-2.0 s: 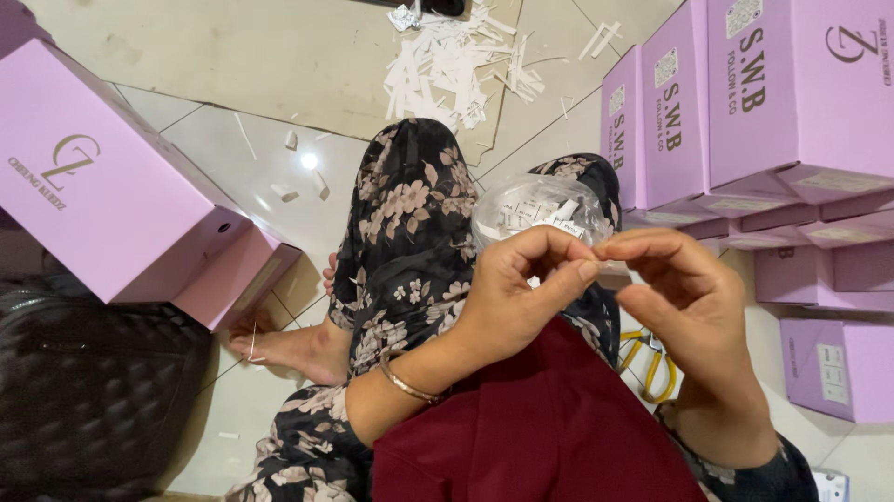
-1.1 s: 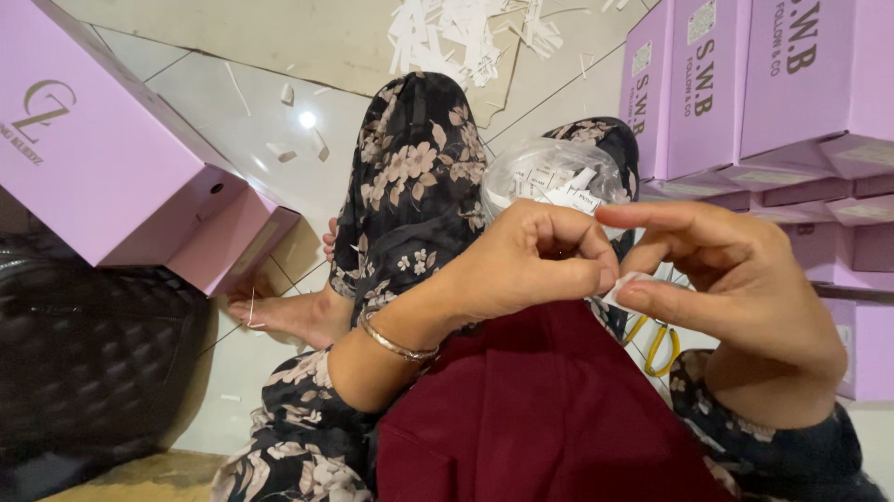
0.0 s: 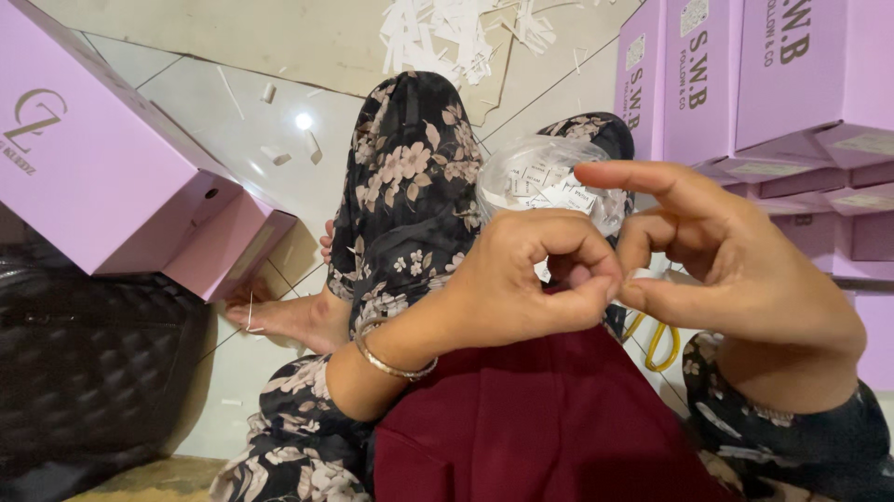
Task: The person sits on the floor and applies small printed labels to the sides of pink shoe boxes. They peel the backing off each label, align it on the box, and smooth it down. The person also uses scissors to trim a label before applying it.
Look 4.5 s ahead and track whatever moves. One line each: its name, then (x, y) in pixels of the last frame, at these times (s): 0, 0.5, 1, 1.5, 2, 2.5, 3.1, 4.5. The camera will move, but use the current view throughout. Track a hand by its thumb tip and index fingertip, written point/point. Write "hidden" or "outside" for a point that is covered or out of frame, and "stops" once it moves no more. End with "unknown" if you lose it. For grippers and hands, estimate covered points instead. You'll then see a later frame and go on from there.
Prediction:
white printed label strip: (636, 278) (622, 274) (636, 281) (631, 254) (611, 216) (615, 218) (595, 215) (631, 258)
left hand: (610, 288)/(604, 284) (602, 291)/(599, 287) (608, 296)/(605, 299) (606, 277)/(612, 277) (616, 272)/(603, 268) (620, 274)/(608, 269) (604, 262)/(597, 259) (594, 269)/(603, 253)
right hand: (628, 296)/(591, 180) (622, 291)/(590, 180) (625, 301)/(592, 191) (628, 279)/(651, 201) (631, 278)/(649, 263) (628, 275)/(642, 262) (623, 266)/(632, 258) (621, 273)/(627, 251)

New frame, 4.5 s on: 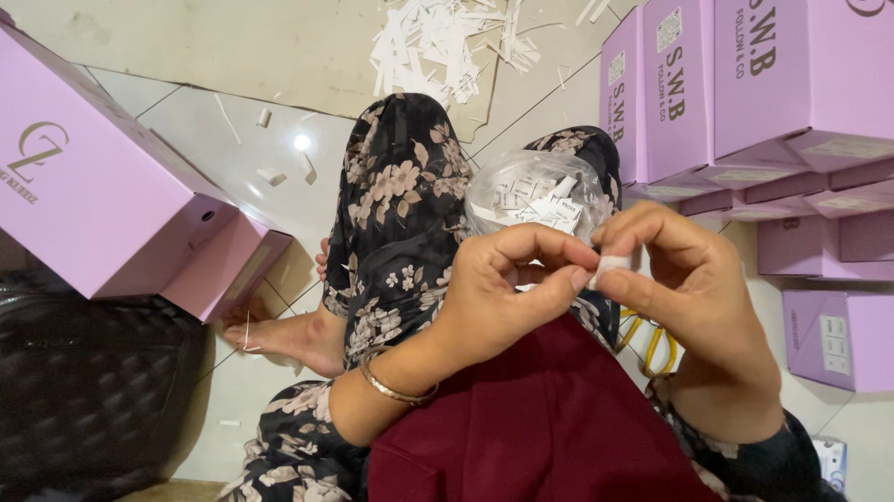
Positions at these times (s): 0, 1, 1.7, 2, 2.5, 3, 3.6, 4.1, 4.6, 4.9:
white printed label strip: (612, 266) (608, 276) (597, 283) (598, 283) (602, 262) (611, 237) (592, 243) (599, 251) (601, 258) (595, 258)
left hand: (577, 278)/(585, 263) (578, 299)/(577, 293) (582, 298)/(577, 292) (582, 290)/(584, 288) (585, 281)/(578, 273) (598, 298)/(587, 288) (597, 298)/(591, 288) (593, 309)/(585, 295) (599, 308)/(586, 297) (595, 311)/(592, 300)
right hand: (602, 281)/(608, 260) (593, 298)/(602, 273) (603, 298)/(608, 291) (601, 291)/(607, 276) (604, 288)/(622, 277) (598, 295)/(620, 284) (595, 301)/(612, 292) (615, 306)/(622, 293) (606, 305)/(624, 295) (602, 311)/(618, 298)

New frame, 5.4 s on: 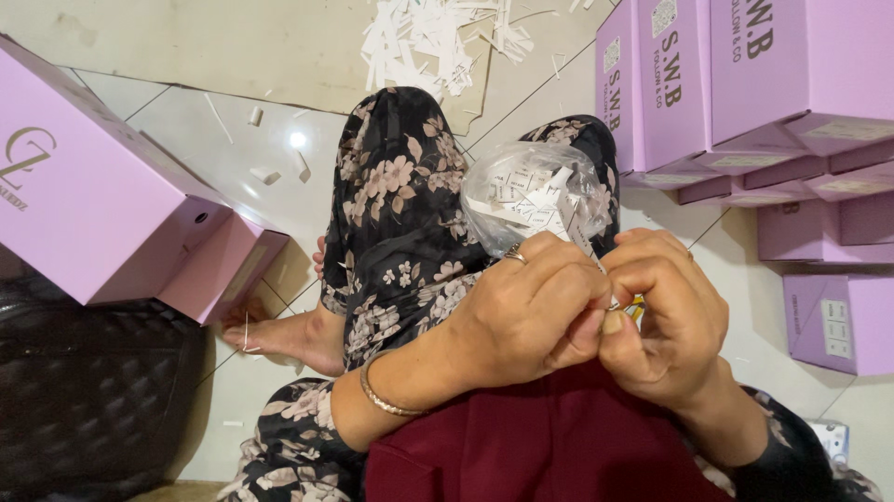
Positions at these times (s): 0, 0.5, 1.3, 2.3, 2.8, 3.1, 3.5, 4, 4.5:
left hand: (603, 299)/(596, 290) (601, 299)/(586, 294) (582, 290)/(578, 282) (587, 289)/(585, 282) (588, 297)/(580, 288) (590, 298)/(580, 289) (593, 292)/(590, 285) (594, 295)/(587, 285) (595, 304)/(587, 296)

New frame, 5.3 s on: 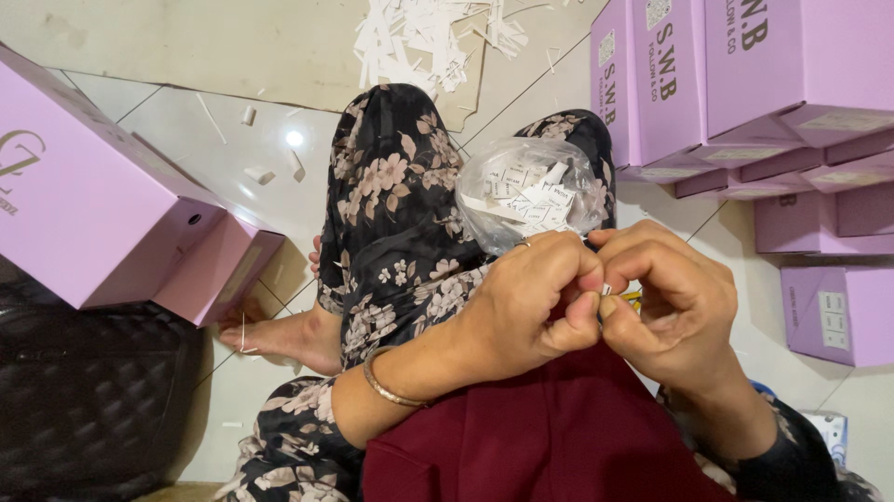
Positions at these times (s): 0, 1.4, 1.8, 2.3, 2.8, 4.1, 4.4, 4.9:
white printed label strip: (605, 287) (585, 253) (606, 262) (642, 256) (627, 278) (609, 269) (586, 242) (597, 250)
left hand: (590, 297)/(582, 285) (589, 303)/(584, 294) (578, 278)/(575, 277) (549, 257)/(547, 257) (586, 289)/(589, 290) (586, 293)/(585, 286) (583, 281)/(574, 274) (592, 282)/(583, 278)
right hand: (602, 294)/(609, 286) (598, 285)/(612, 276) (616, 285)/(601, 242) (634, 262)/(632, 266) (611, 288)/(624, 280) (611, 283)/(616, 247) (609, 293)/(626, 277) (602, 287)/(617, 276)

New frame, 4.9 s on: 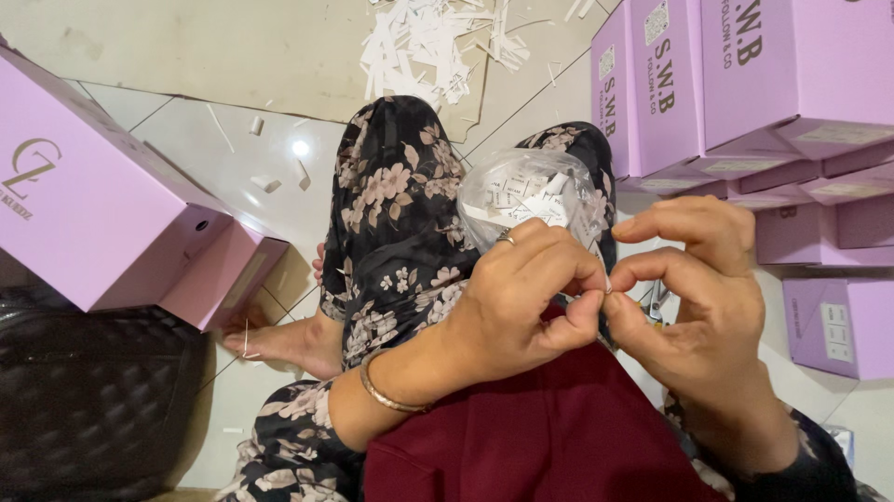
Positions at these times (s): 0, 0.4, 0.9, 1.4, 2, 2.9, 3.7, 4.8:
white printed label strip: (599, 261) (604, 249) (618, 280) (608, 260) (584, 226) (626, 233) (634, 198) (481, 173)
left hand: (595, 292)/(586, 287) (599, 294)/(594, 288) (607, 293)/(598, 286) (593, 271)/(588, 263) (573, 264)/(566, 257) (613, 251)/(604, 243) (649, 269)/(636, 269) (462, 238)/(447, 237)
right hand: (605, 296)/(619, 285) (606, 297)/(618, 290) (614, 296)/(620, 289) (613, 279)/(609, 270) (592, 269)/(601, 257) (623, 245)/(631, 234) (649, 246)/(657, 235) (520, 219)/(522, 209)

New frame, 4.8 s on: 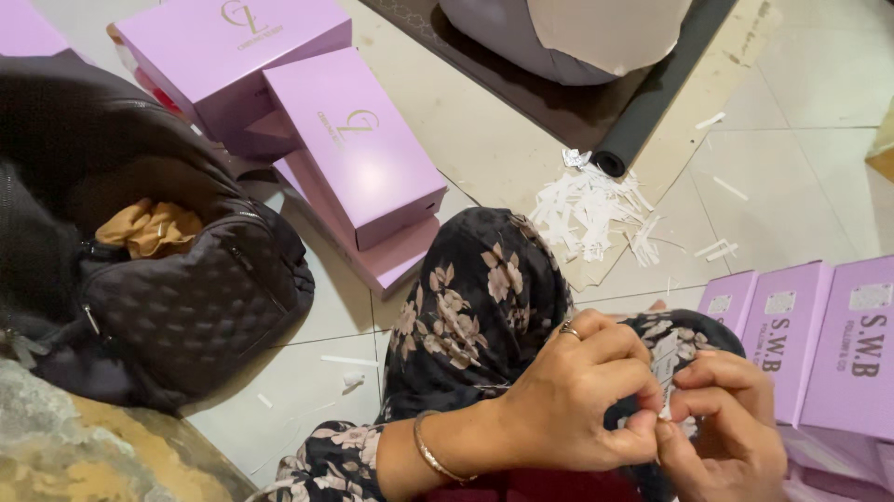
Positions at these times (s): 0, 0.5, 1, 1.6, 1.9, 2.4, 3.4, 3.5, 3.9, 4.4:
white printed label strip: (665, 370) (632, 354) (634, 366) (624, 369) (618, 363) (597, 341) (722, 419) (724, 423) (702, 437) (712, 438)
left hand: (646, 418)/(637, 410) (608, 404)/(598, 392) (615, 417)/(605, 407) (607, 419)/(596, 410) (598, 412)/(587, 403) (578, 387)/(569, 379) (696, 471)/(694, 458) (697, 477)/(700, 463) (673, 488)/(682, 472) (678, 487)/(686, 474)
right hand: (656, 419)/(669, 413) (629, 404)/(640, 401) (630, 419)/(644, 414) (623, 419)/(633, 411) (619, 416)/(628, 407) (605, 390)/(615, 383) (693, 464)/(708, 465) (692, 469)/(709, 473) (672, 491)/(690, 490) (680, 492)/(697, 493)

